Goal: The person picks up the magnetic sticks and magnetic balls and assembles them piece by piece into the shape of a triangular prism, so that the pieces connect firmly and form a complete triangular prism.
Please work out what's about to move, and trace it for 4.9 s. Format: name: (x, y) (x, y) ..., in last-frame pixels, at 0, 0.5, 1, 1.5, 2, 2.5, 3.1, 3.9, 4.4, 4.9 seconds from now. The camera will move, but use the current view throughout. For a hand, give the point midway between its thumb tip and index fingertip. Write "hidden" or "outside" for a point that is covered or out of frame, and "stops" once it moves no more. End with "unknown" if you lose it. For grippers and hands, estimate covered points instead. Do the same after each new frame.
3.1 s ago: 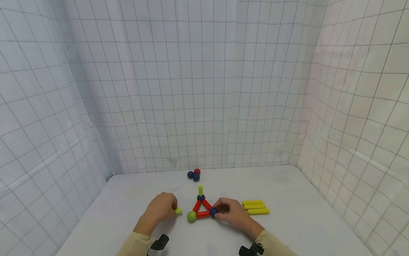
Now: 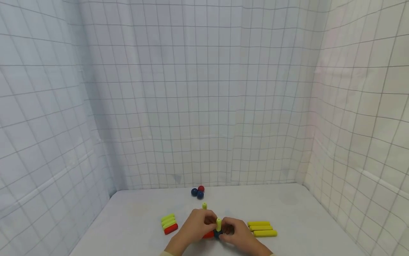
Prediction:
short lime-green magnetic stick: (169, 221) (169, 221) (169, 221) (169, 221) (171, 220) (170, 220) (173, 210) (187, 212) (194, 224) (194, 227)
left hand: (211, 224) (181, 207) (162, 209) (161, 214) (161, 218) (160, 221) (165, 211) (182, 213) (188, 225) (188, 230)

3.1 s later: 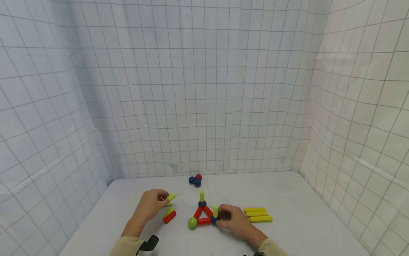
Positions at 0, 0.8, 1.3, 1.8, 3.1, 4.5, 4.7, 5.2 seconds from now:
short lime-green magnetic stick: (171, 198) (184, 200) (191, 211) stops
left hand: (163, 198) (180, 201) (186, 212) (186, 216) (186, 216) (189, 182) stops

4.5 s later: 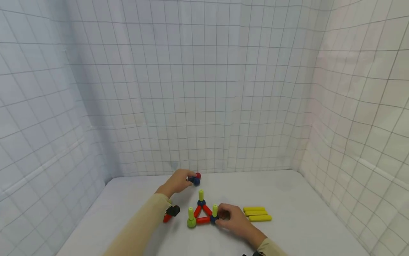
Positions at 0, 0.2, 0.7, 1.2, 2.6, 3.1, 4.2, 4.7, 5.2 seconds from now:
left hand: (188, 181) (188, 181) (190, 183) (191, 187) (192, 180) (194, 184) (191, 178) (184, 173) (182, 175)

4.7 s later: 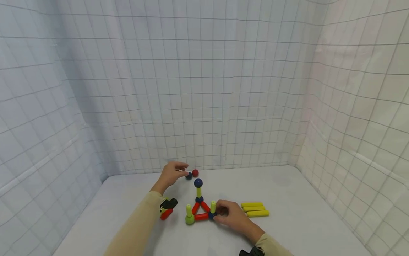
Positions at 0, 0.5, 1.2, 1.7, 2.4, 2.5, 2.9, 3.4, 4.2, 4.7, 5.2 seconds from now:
dark blue magnetic ball: (189, 176) (189, 176) (189, 175) (190, 175) (187, 171) (187, 169) (192, 167) (202, 176) (211, 190) (211, 193) (210, 195)
left hand: (181, 170) (180, 172) (181, 175) (183, 175) (180, 170) (180, 170) (186, 168) (195, 176) (204, 190) (204, 192) (204, 196)

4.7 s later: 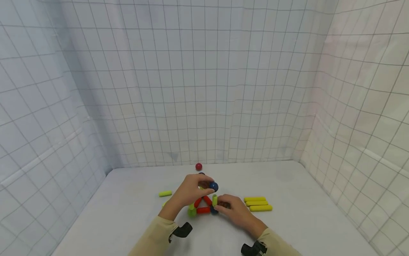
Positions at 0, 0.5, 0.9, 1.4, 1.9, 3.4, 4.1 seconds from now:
left hand: (208, 186) (207, 190) (208, 192) (203, 179) (189, 156) (194, 165) (188, 166)

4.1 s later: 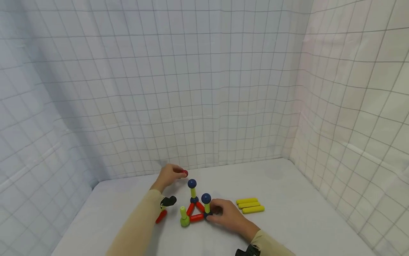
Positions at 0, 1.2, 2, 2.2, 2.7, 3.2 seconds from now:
red magnetic ball: (185, 174) (178, 194) (180, 200) stops
left hand: (178, 173) (172, 195) (174, 200) (174, 201) (174, 203) (177, 218)
right hand: (200, 214) (200, 215) (200, 213) (199, 214) (199, 213) (208, 207)

